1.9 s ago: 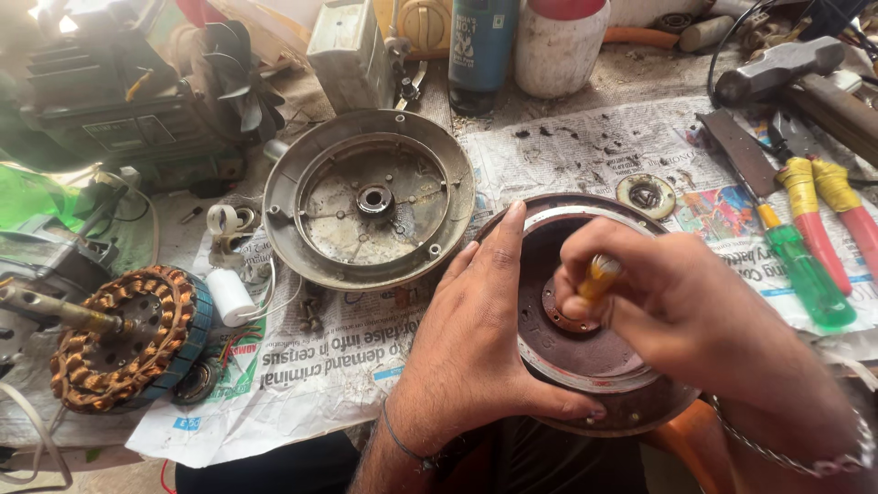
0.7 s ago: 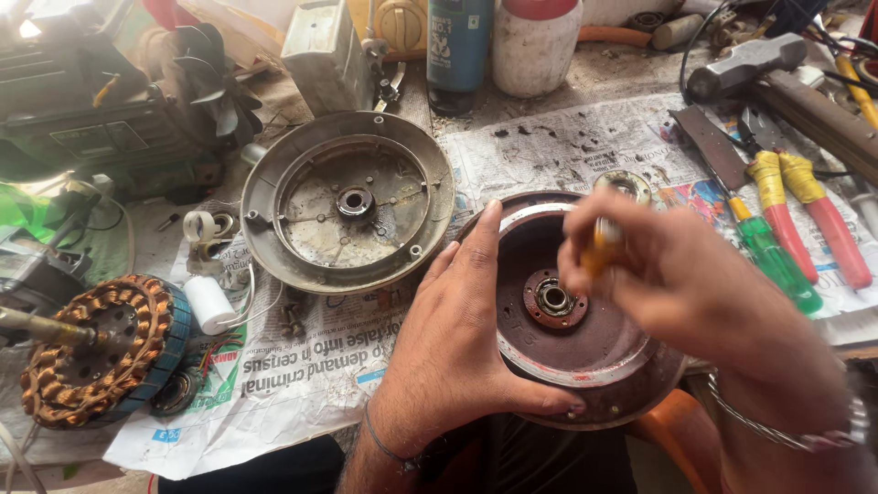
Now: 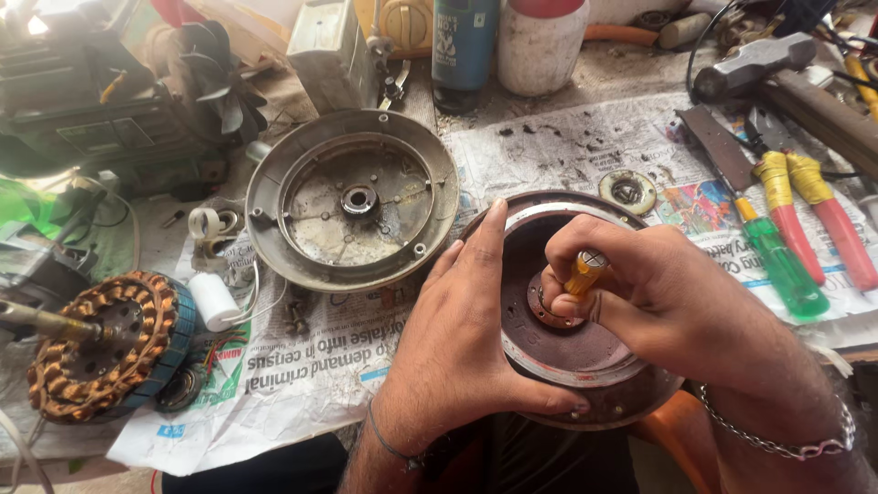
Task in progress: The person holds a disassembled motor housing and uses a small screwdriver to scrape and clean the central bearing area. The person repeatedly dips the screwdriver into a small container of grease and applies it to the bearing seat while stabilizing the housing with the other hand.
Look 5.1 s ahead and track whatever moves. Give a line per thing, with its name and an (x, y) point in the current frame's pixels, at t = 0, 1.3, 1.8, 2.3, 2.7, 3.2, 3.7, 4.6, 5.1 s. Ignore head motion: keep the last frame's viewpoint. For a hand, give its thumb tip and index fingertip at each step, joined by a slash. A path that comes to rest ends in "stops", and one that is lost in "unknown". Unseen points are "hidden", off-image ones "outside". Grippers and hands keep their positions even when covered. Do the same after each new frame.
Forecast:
small yellow-handled screwdriver: (582, 276) (647, 285) (666, 299) (679, 314) (655, 330) (654, 291) (648, 281) (629, 260) (581, 247)
right hand: (571, 301)/(550, 274) (633, 309)/(632, 277) (648, 319)/(678, 311) (653, 320)/(679, 314) (630, 340)/(658, 336) (644, 314)/(671, 297) (655, 309)/(617, 274) (625, 289)/(596, 262) (592, 271)/(557, 259)

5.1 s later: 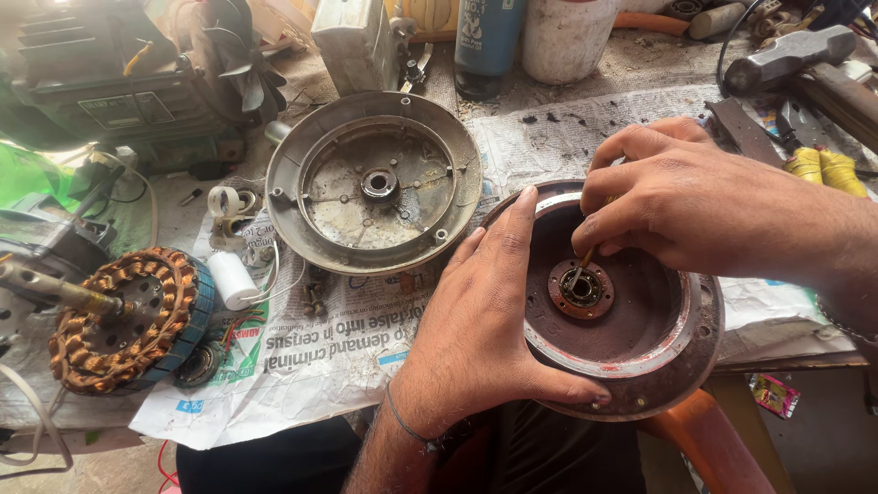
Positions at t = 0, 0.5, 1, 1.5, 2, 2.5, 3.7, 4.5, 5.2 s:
small yellow-handled screwdriver: (597, 240) (590, 213) (592, 207) (632, 220) (634, 227) (631, 248) (648, 269) (654, 277) (676, 163)
right hand: (608, 265)/(572, 252) (600, 270)/(559, 262) (613, 289)/(569, 281) (653, 257)/(602, 257) (659, 262)/(600, 252) (649, 273)/(616, 268) (652, 294)/(638, 275) (658, 296)/(637, 273) (672, 180)/(665, 155)

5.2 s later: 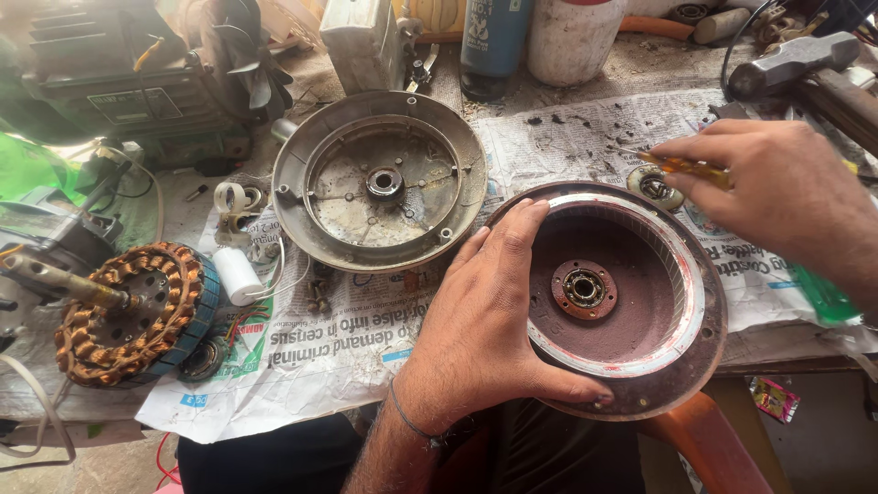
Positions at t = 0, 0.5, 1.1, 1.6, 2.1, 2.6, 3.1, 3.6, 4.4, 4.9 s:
small yellow-handled screwdriver: (679, 166) (660, 174) (653, 182) (668, 193) (705, 139) (706, 153) (710, 152) (720, 156) (730, 169) (723, 162)
right hand: (675, 184)/(668, 159) (653, 192)/(637, 163) (648, 206)/(634, 182) (664, 209)/(655, 185) (732, 139)/(702, 126) (711, 173)/(709, 157) (722, 156)/(710, 140) (729, 167)/(723, 152) (718, 176)/(710, 156) (726, 164)/(727, 156)

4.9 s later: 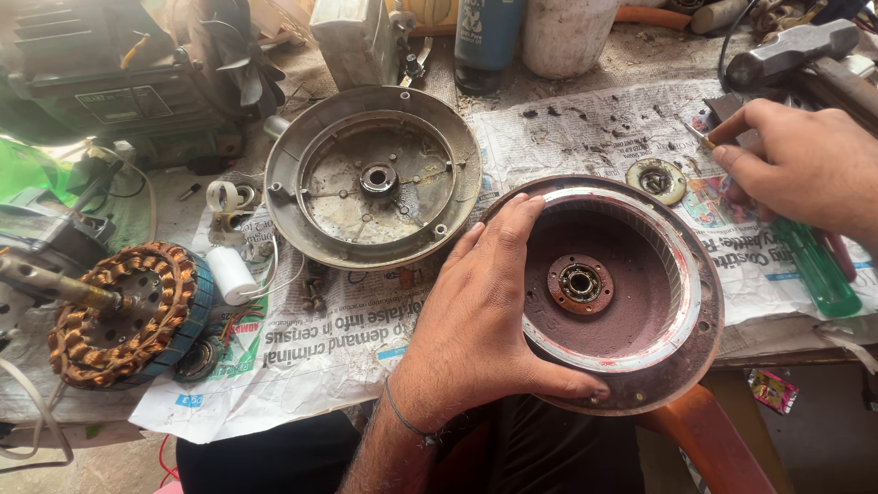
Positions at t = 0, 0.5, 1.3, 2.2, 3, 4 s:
small yellow-handled screwdriver: (722, 154) (723, 171) (727, 266) (675, 264) (689, 303) (687, 266)
right hand: (724, 156)/(726, 147) (714, 182)/(728, 161) (719, 286)/(777, 215) (643, 278)/(708, 222) (664, 310)/(687, 307) (670, 282)/(663, 249)

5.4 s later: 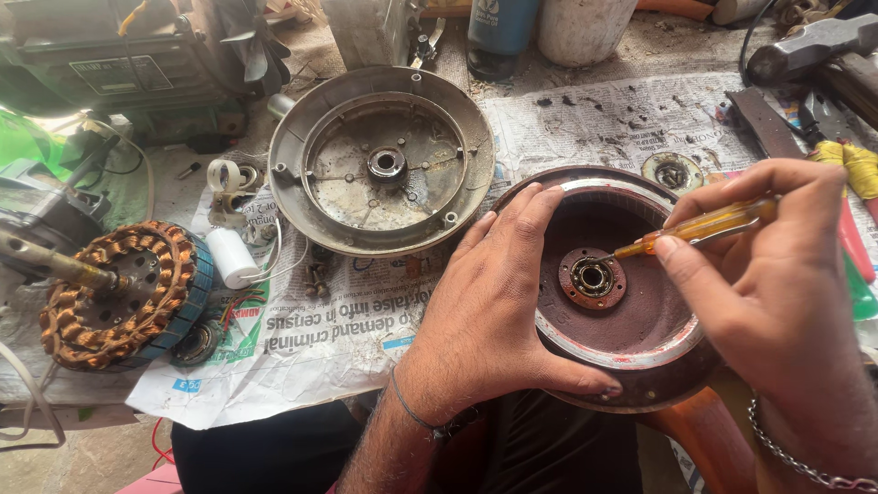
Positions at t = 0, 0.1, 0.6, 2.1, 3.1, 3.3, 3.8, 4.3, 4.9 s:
small yellow-handled screwdriver: (686, 232) (682, 232) (680, 232) (636, 238) (644, 243) (646, 246) (623, 244) (652, 228) (675, 244)
right hand: (669, 241)/(741, 188) (669, 244)/(738, 189) (666, 240)/(729, 187) (621, 262)/(655, 176) (631, 273)/(637, 186) (631, 278)/(629, 189) (622, 283)/(601, 196) (635, 268)/(640, 175) (645, 266)/(692, 207)

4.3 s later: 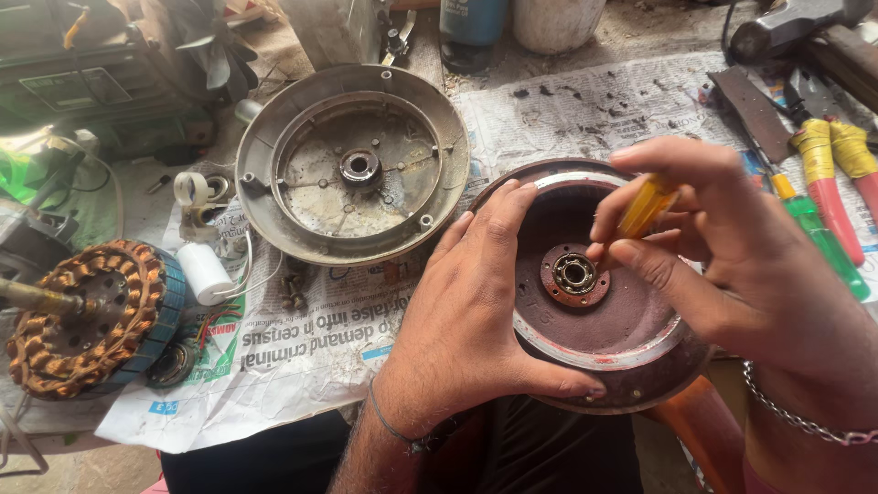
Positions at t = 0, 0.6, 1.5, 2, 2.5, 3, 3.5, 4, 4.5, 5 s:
small yellow-handled screwdriver: (637, 220) (662, 234) (649, 252) (772, 141) (690, 155) (646, 173) (657, 190) (670, 167) (675, 181) (705, 165)
left hand: (601, 401)/(524, 182) (620, 396)/(529, 180) (642, 384)/(523, 197) (629, 389)/(521, 187) (619, 389)/(518, 187) (607, 390)/(516, 191) (590, 386)/(512, 200) (601, 382)/(513, 209) (602, 384)/(520, 212) (610, 385)/(522, 212)
right hand: (621, 260)/(622, 165) (634, 257)/(678, 195) (653, 266)/(647, 236) (757, 150)/(771, 120) (715, 177)/(698, 131) (682, 195)/(648, 155) (685, 209)/(646, 177) (702, 191)/(678, 160) (694, 206)/(669, 171) (704, 162)/(700, 143)

